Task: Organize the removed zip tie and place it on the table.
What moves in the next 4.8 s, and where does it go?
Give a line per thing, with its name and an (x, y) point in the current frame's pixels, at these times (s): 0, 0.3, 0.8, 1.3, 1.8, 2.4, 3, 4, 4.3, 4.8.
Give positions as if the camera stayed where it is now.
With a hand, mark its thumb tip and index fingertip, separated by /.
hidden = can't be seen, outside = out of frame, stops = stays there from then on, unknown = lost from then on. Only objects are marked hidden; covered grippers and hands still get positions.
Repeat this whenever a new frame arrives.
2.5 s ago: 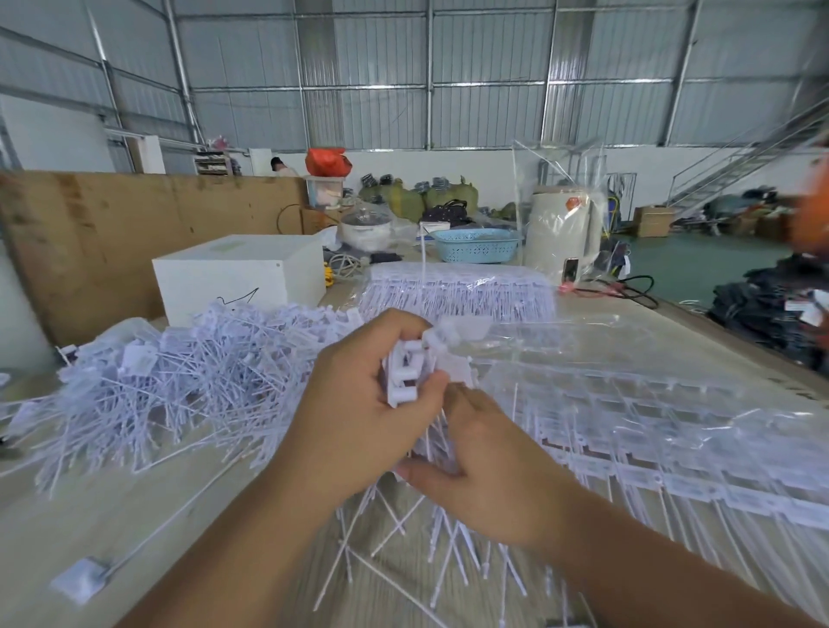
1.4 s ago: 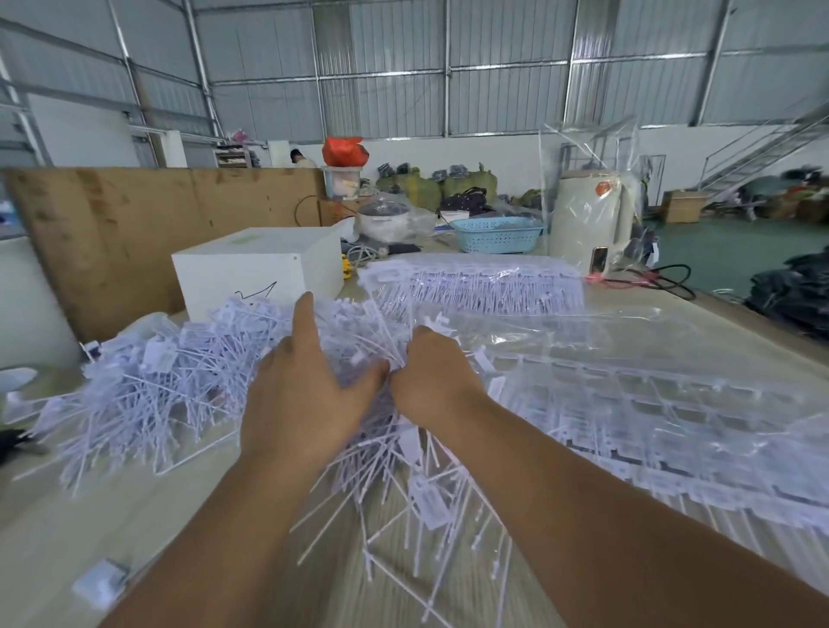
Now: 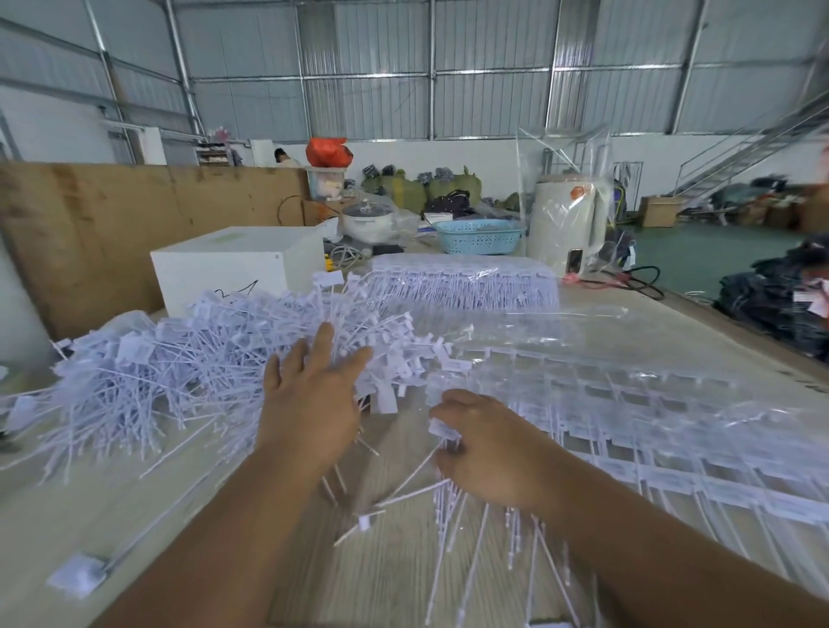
single white zip tie with tag: (549, 623) (549, 623) (549, 623) (549, 623) (521, 535) (521, 514) (486, 428) (327, 365) (339, 378) hidden
plastic packaging strip of white zip ties: (635, 475) (625, 469) (614, 450) (637, 453) (632, 428) (619, 423) (619, 423) (626, 431) (626, 427) (642, 393)
left hand: (338, 387)/(367, 333) (338, 393)/(363, 328) (437, 427)/(435, 430) (451, 485)/(455, 456) (516, 550)/(487, 464) (517, 521)/(517, 481) (489, 426)/(491, 422) (332, 368)/(340, 363) (351, 381)/(348, 369) (430, 362)/(447, 329)
right hand: (440, 441)/(424, 413) (421, 448)/(412, 418) (447, 428)/(429, 421) (444, 434)/(445, 404) (470, 432)/(465, 408) (535, 528)/(534, 509) (478, 430)/(508, 441) (494, 438)/(489, 409) (512, 415)/(493, 392) (518, 392)/(492, 364)

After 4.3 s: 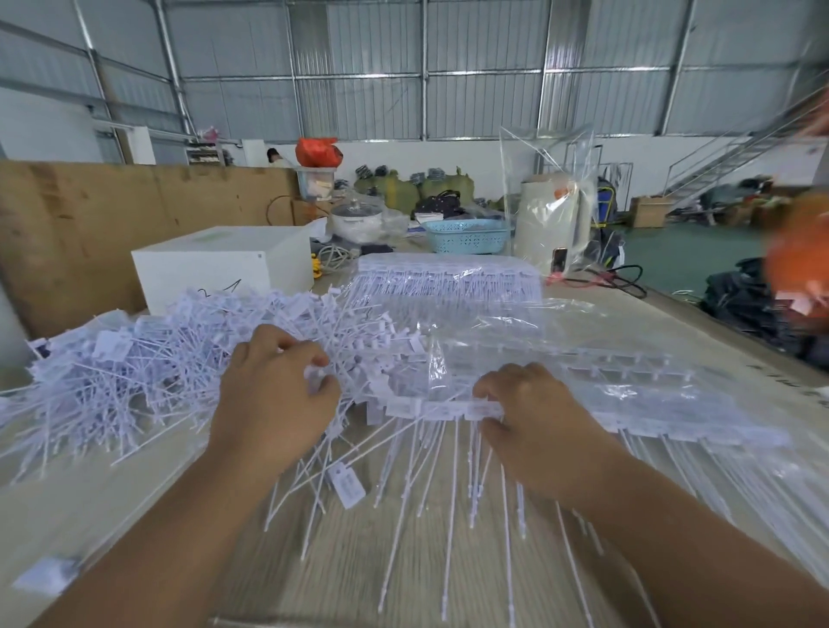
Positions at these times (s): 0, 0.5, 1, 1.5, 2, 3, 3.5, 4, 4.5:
plastic packaging strip of white zip ties: (596, 420) (603, 384) (618, 437) (622, 436) (505, 346) (472, 381) (501, 344) (452, 390) (466, 360)
left hand: (327, 378)/(325, 365) (393, 354)/(413, 323) (436, 414)/(444, 405) (437, 440)/(461, 361) (442, 449)/(436, 449) (411, 467)/(401, 463) (438, 464)/(422, 440) (420, 377)/(432, 367) (325, 328)/(339, 318)
right hand: (485, 409)/(468, 387) (486, 385)/(462, 358) (445, 429)/(429, 410) (468, 389)/(469, 387) (502, 359)/(528, 374) (466, 383)/(472, 388) (499, 359)/(534, 383) (433, 403)/(414, 364) (479, 370)/(520, 385)

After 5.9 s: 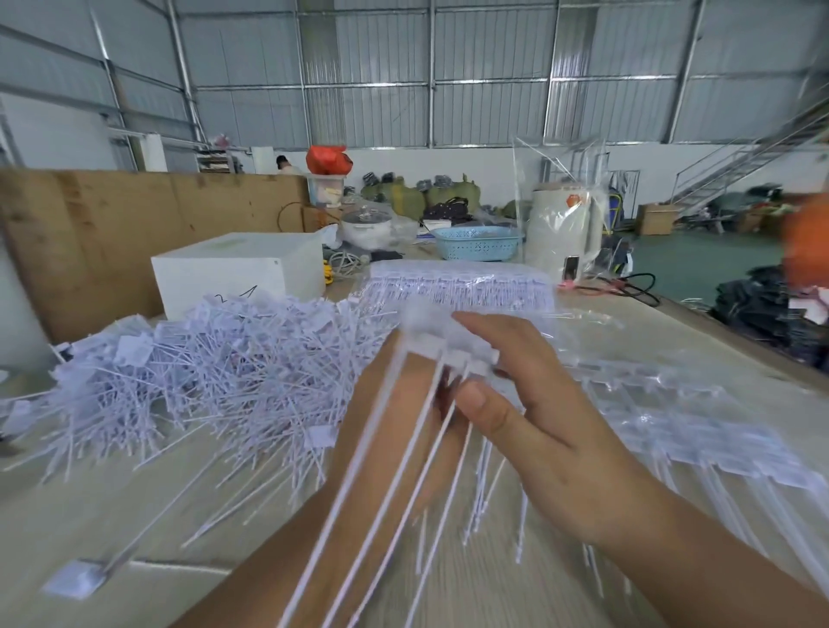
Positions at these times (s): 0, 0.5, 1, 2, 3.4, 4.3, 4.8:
plastic packaging strip of white zip ties: (460, 352) (530, 296) (542, 379) (522, 398) (500, 399) (509, 387) (506, 400)
bundle of white zip ties: hidden hidden hidden (442, 413) (430, 405) (430, 387) (439, 409)
right hand: (465, 384)/(443, 320) (522, 333)/(558, 367) (560, 387)/(617, 392) (488, 405)/(499, 425) (483, 405)/(495, 413) (493, 392)/(482, 340) (482, 418)/(471, 384)

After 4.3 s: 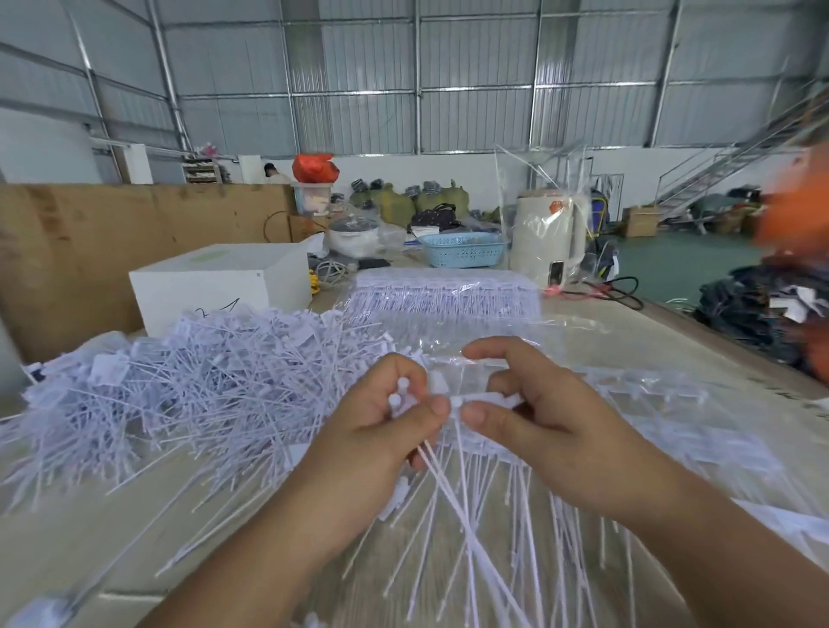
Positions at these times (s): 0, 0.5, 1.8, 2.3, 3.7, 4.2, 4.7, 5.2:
plastic packaging strip of white zip ties: (486, 401) (483, 415) (489, 421) (487, 423) (467, 405) (497, 415) (493, 456) (473, 393)
bundle of white zip ties: (407, 404) (415, 426) (424, 436) (405, 428) (410, 427) (409, 419) (423, 449) (408, 404)
left hand: (447, 412)/(432, 412) (460, 438)/(460, 435) (452, 473)/(469, 450) (466, 444)/(441, 447) (469, 455)/(474, 385) (458, 429)/(461, 414) (469, 480)/(486, 458) (454, 407)/(445, 410)
right hand: (468, 408)/(459, 354) (458, 434)/(449, 398) (458, 438)/(458, 431) (451, 436)/(503, 453) (457, 415)/(435, 386) (473, 424)/(452, 333) (437, 481)/(443, 327) (458, 391)/(481, 417)

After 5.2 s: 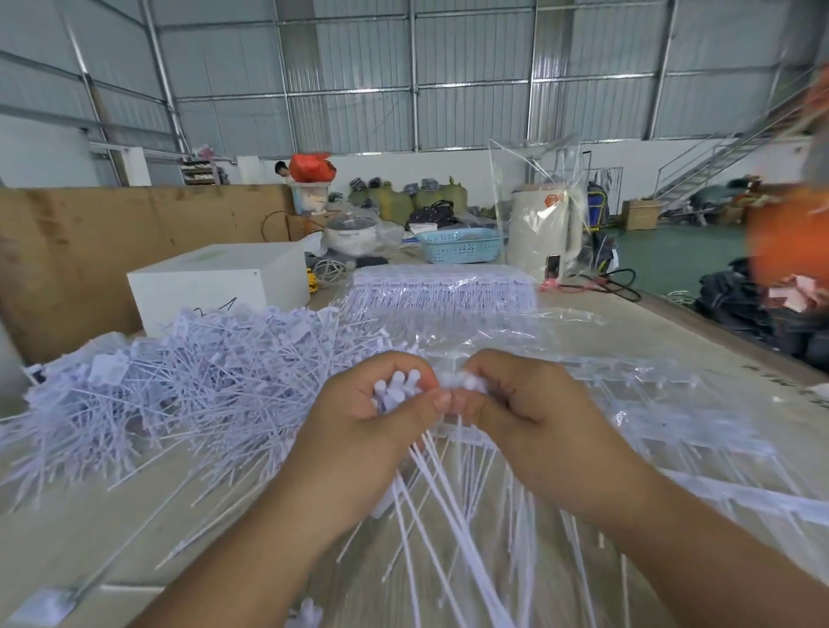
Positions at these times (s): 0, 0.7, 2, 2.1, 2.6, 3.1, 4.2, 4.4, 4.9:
plastic packaging strip of white zip ties: (464, 383) (492, 428) (485, 446) (478, 448) (473, 376) (471, 376) (478, 431) (485, 414) (475, 427)
bundle of white zip ties: (399, 395) (411, 445) (410, 458) (405, 461) (397, 398) (396, 405) (399, 433) (387, 415) (396, 438)
left hand: (445, 397)/(436, 400) (469, 470)/(484, 449) (445, 496)/(476, 463) (431, 502)/(470, 471) (454, 407)/(438, 402) (448, 433)/(443, 406) (440, 472)/(452, 445) (429, 448)/(436, 421) (427, 488)/(449, 459)
right hand: (450, 382)/(473, 407) (449, 439)/(423, 385) (426, 492)/(405, 399) (420, 498)/(401, 428) (444, 384)/(477, 401) (472, 380)/(465, 406) (431, 469)/(429, 393) (441, 443)/(450, 373) (419, 467)/(449, 410)

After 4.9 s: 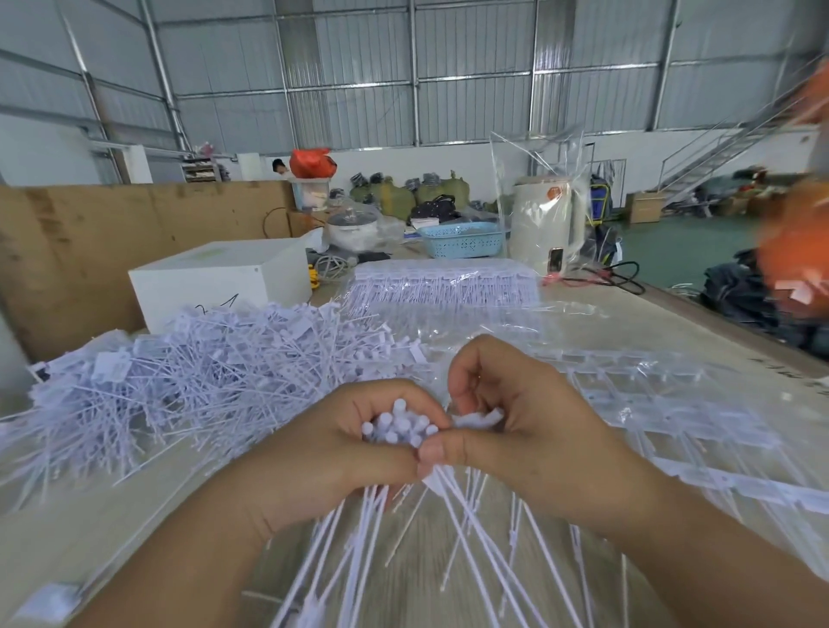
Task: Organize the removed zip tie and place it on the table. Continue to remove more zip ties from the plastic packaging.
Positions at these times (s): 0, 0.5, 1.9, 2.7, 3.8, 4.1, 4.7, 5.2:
plastic packaging strip of white zip ties: (477, 420) (471, 410) (463, 376) hidden hidden hidden hidden hidden
bundle of white zip ties: (398, 431) (395, 423) (413, 404) (359, 364) (328, 362) (331, 369) hidden hidden
plastic packaging strip of white zip ties: (712, 479) (712, 479) (712, 479) (712, 479) (645, 463) (638, 461) (646, 447) (631, 397)
left hand: (429, 481)/(451, 452) (442, 461)/(443, 436) (461, 416)/(453, 393) (373, 331)/(353, 301) (337, 354)/(300, 337) (363, 369)/(346, 335) (416, 417)/(397, 362) (393, 373)/(382, 350)
right hand: (421, 460)/(451, 403) (437, 430)/(474, 449) (442, 367)/(441, 368) (350, 508)/(336, 437) (452, 430)/(461, 439) (471, 436)/(469, 427) (510, 425)/(477, 385) (528, 377)/(491, 332)

